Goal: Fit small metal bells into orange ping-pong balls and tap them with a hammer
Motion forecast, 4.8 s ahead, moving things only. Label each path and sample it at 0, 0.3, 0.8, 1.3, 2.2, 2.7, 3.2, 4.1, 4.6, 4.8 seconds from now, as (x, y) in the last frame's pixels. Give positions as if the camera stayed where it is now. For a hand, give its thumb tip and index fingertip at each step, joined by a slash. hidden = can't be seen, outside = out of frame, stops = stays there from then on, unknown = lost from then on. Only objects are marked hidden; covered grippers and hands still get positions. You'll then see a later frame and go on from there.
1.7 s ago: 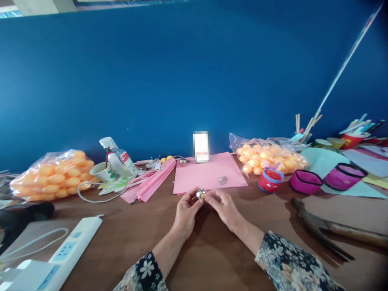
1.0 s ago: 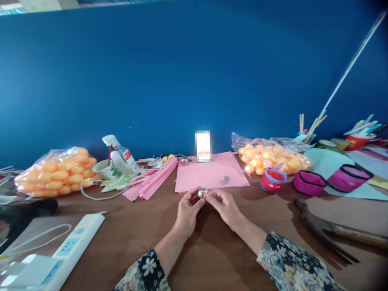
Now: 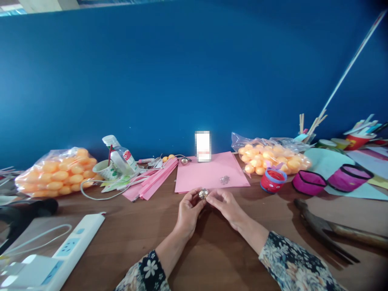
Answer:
left hand: (206, 200)/(201, 189) (206, 200)/(201, 189) (207, 201)/(202, 189) (203, 198)/(200, 188) (200, 195)/(201, 189) (199, 195)/(203, 193) (196, 191)/(201, 192) (200, 195)/(202, 190) stops
right hand: (207, 197)/(209, 200) (208, 197)/(210, 200) (208, 197)/(211, 199) (209, 195)/(209, 194) (205, 203)/(205, 191) (205, 204)/(204, 191) (236, 180)/(232, 179) (228, 184)/(223, 181) stops

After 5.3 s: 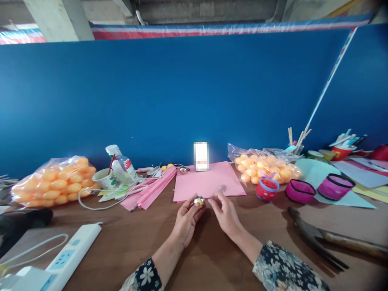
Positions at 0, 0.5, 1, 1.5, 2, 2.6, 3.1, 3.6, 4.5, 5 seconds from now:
right hand: (212, 199)/(211, 201) (207, 202)/(206, 202) (208, 201)/(209, 202) (207, 202)/(208, 203) (205, 204)/(205, 207) stops

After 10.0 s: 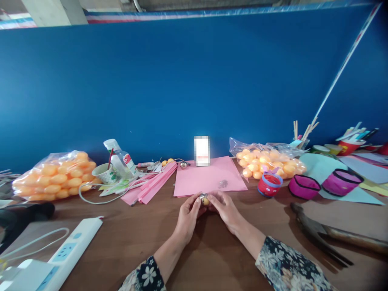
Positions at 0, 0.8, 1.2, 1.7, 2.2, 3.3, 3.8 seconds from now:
left hand: (200, 199)/(202, 193) (200, 202)/(202, 198) (199, 203)/(202, 200) (199, 202)/(202, 203) (199, 201)/(202, 202) (202, 202)/(202, 192) (204, 202)/(203, 194)
right hand: (209, 196)/(207, 196) (205, 204)/(206, 195) (206, 203)/(207, 196) (206, 204)/(206, 197) (206, 205)/(204, 197) (208, 198)/(205, 193) (209, 197)/(205, 194)

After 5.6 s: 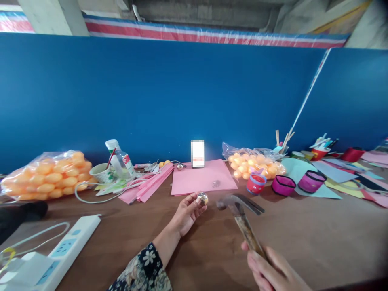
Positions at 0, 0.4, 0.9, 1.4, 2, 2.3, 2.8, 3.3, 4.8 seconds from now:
claw hammer with wooden handle: (249, 234) (238, 226) (237, 224) (236, 226) (235, 225) (236, 224) (241, 222) (234, 226) (238, 225)
right hand: (248, 248)/(238, 245) (238, 237)/(231, 238) (238, 238)/(230, 240) (237, 242)/(230, 241) (237, 240)/(229, 241) (241, 238)/(231, 240) (242, 237)/(233, 239) (236, 242)/(229, 241) (238, 242)/(231, 241)

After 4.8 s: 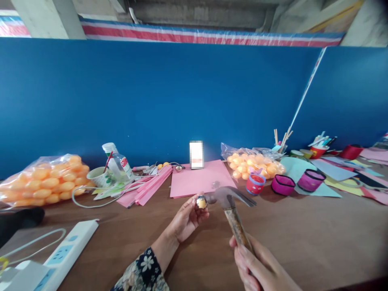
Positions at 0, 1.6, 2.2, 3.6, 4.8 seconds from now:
claw hammer with wooden handle: (237, 228) (233, 232) (284, 237) (301, 224) (310, 231)
right hand: (237, 245)/(230, 244) (236, 248)/(227, 247) (294, 248)/(293, 242) (309, 232)/(308, 226) (222, 194)/(218, 192)

